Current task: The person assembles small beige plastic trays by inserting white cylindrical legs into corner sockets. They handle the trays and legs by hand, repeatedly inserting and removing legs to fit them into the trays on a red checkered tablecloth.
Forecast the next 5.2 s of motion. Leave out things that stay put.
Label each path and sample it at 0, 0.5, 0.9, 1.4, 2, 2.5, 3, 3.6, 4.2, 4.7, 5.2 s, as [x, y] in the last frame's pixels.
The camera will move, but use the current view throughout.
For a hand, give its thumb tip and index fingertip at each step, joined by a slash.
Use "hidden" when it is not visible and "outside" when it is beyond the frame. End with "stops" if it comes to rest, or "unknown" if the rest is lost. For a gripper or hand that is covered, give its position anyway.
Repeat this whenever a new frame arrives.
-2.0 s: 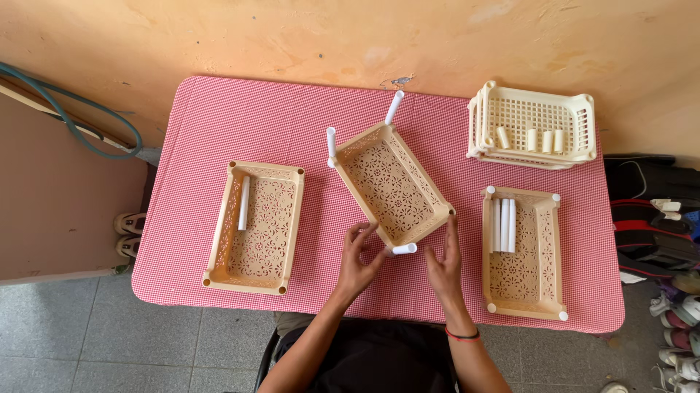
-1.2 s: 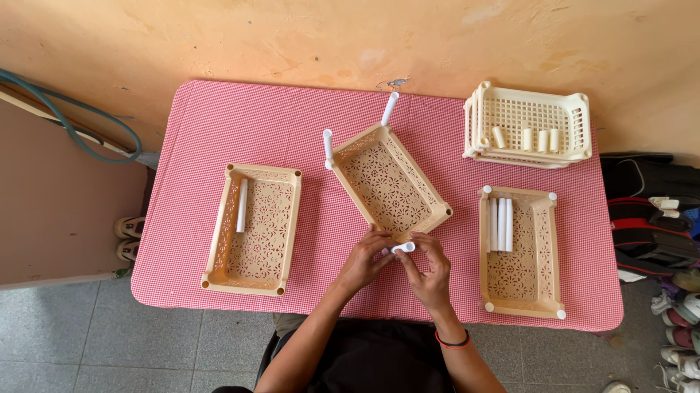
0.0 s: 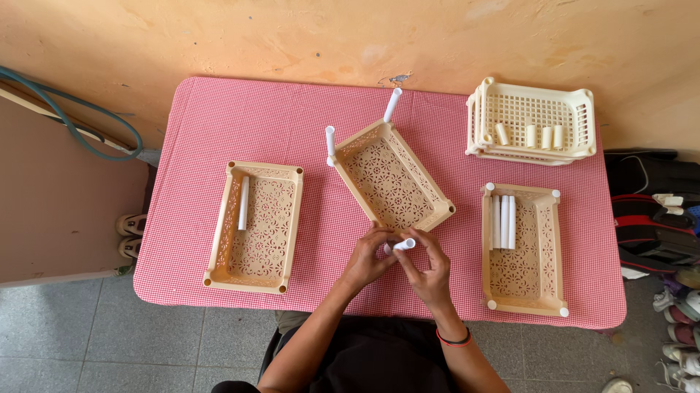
right hand: [397, 253]/[407, 231] [398, 251]/[401, 236] [397, 250]/[409, 231] [395, 253]/[406, 237] [394, 255]/[401, 241] [394, 256]/[404, 235] [397, 250]/[400, 237] [396, 251]/[394, 240] [400, 246]/[399, 220] [398, 250]/[395, 235] [399, 248]/[395, 234]

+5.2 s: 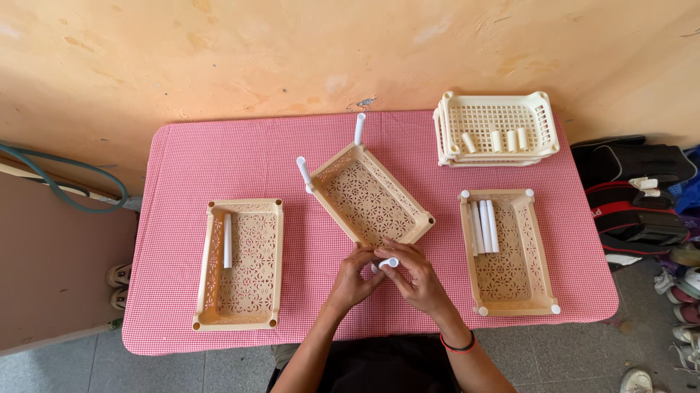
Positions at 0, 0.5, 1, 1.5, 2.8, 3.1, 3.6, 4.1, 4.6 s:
white cylindrical leg: [388, 263] [387, 264] [384, 265] [386, 262] [383, 268] [391, 274] [392, 270] [385, 265] [369, 269]
left hand: [386, 271]/[386, 256] [387, 272]/[388, 259] [386, 272]/[385, 260] [386, 272]/[384, 259] [384, 280]/[382, 268] [395, 286]/[395, 274] [396, 279]/[394, 265] [377, 275]/[372, 263] [372, 280]/[366, 266]
right hand: [381, 270]/[376, 256] [380, 277]/[379, 257] [379, 275]/[381, 258] [384, 270]/[384, 255] [391, 271]/[389, 257] [390, 273]/[388, 253] [394, 286]/[400, 262] [415, 273]/[414, 261] [385, 275]/[383, 260]

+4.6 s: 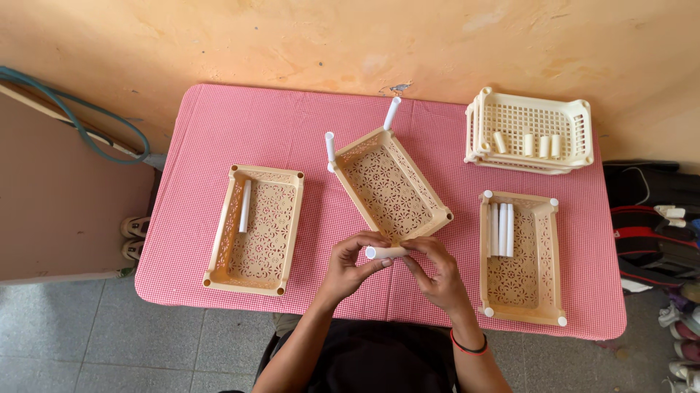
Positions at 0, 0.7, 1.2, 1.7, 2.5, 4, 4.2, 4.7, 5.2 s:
white cylindrical leg: [387, 252] [343, 253] [288, 223] [256, 218] [251, 211] stops
white cylindrical leg: [330, 147] [330, 147] [330, 147] [330, 147] [330, 147] [331, 177] [331, 198] [339, 226] [344, 230]
white cylindrical leg: [392, 114] [392, 114] [392, 114] [392, 114] [392, 114] [368, 118] [348, 129] [330, 154] [331, 158]
left hand: [389, 263]/[385, 249] [298, 279]/[302, 264] [273, 268]/[263, 250] [246, 259]/[237, 244] [250, 246]/[223, 235] [345, 199]/[333, 180] [342, 219]/[328, 200] [337, 251]/[333, 221] [336, 249]/[342, 219]
right hand: [402, 260]/[402, 245] [364, 247]/[357, 235] [295, 210]/[290, 197] [257, 207]/[253, 186] [261, 210]/[259, 187] [422, 244]/[444, 218] [432, 233]/[451, 209] [429, 227]/[458, 209] [387, 252]/[418, 222]

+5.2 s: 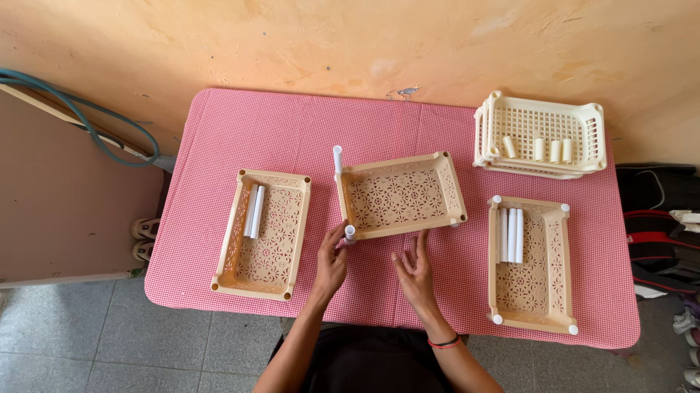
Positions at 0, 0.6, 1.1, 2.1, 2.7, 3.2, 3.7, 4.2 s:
white cylindrical leg: [350, 233] [394, 254] stops
white cylindrical leg: [338, 160] [334, 201] stops
left hand: [343, 251]/[349, 221] [376, 274]/[382, 244] [387, 272]/[383, 245] [394, 261]/[393, 249] stops
right hand: [393, 255]/[425, 225] [416, 225]/[436, 200] [404, 263]/[411, 243] [386, 264]/[398, 245] [390, 258]/[396, 245] [387, 263]/[396, 244] [384, 265]/[397, 244] [391, 259]/[404, 236]

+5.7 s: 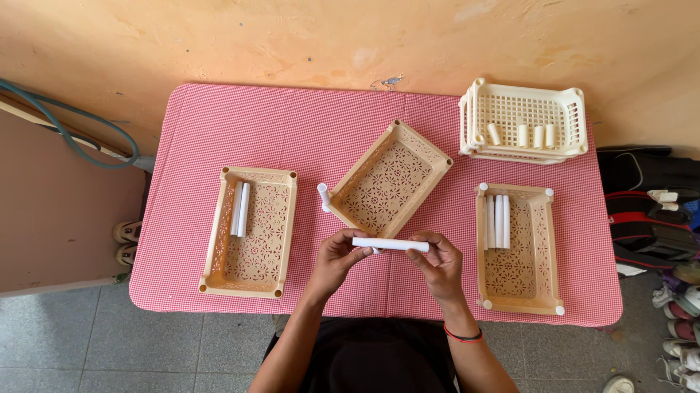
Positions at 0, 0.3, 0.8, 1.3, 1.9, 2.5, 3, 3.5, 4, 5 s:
white cylindrical leg: [390, 245] [388, 244] [390, 254] [393, 254] [390, 245] [385, 246] [384, 256] [331, 249] [280, 244] [242, 210]
left hand: [369, 250]/[369, 239] [369, 249]/[369, 238] [394, 263]/[395, 250] [396, 260]/[397, 250] [386, 253]/[385, 238] [376, 255]/[372, 243] [390, 269]/[387, 250] [311, 271]/[303, 258] [250, 286]/[247, 269] [230, 256]/[217, 238]
right hand: [409, 252]/[412, 240] [406, 253]/[407, 243] [389, 262]/[391, 242] [392, 262]/[391, 241] [408, 250]/[409, 241] [411, 255]/[411, 242] [391, 260]/[391, 247] [355, 250]/[352, 229] [294, 244]/[287, 220] [248, 206]/[240, 193]

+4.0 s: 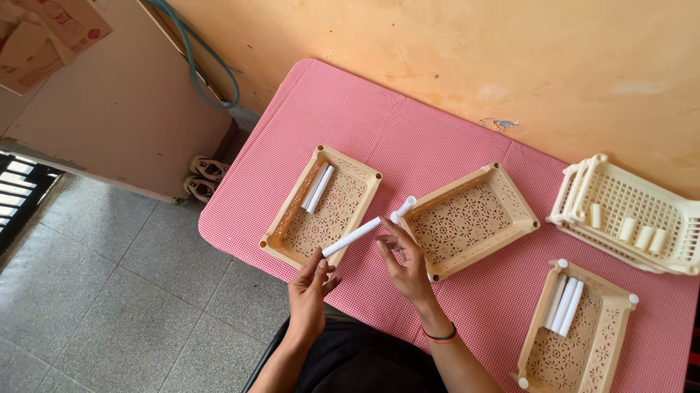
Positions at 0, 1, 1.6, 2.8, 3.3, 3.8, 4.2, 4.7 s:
white cylindrical leg: [351, 237] [325, 192] stops
white cylindrical leg: [406, 207] [406, 207] [406, 207] [404, 231] [415, 246] [419, 246] [426, 255] [454, 284]
left hand: [323, 264]/[323, 248] [312, 230]/[305, 210] [355, 230]/[343, 207] [417, 243]/[421, 234] [431, 258]/[435, 244] [425, 230]/[428, 216] [436, 245]/[438, 221] [448, 273]/[449, 251]
right hand: [379, 244]/[381, 220] [338, 192]/[336, 178] [379, 232]/[380, 227] [467, 280]/[490, 263] [474, 283]/[504, 267] [444, 297]/[491, 281] [451, 291]/[504, 277] [505, 277]/[523, 260]

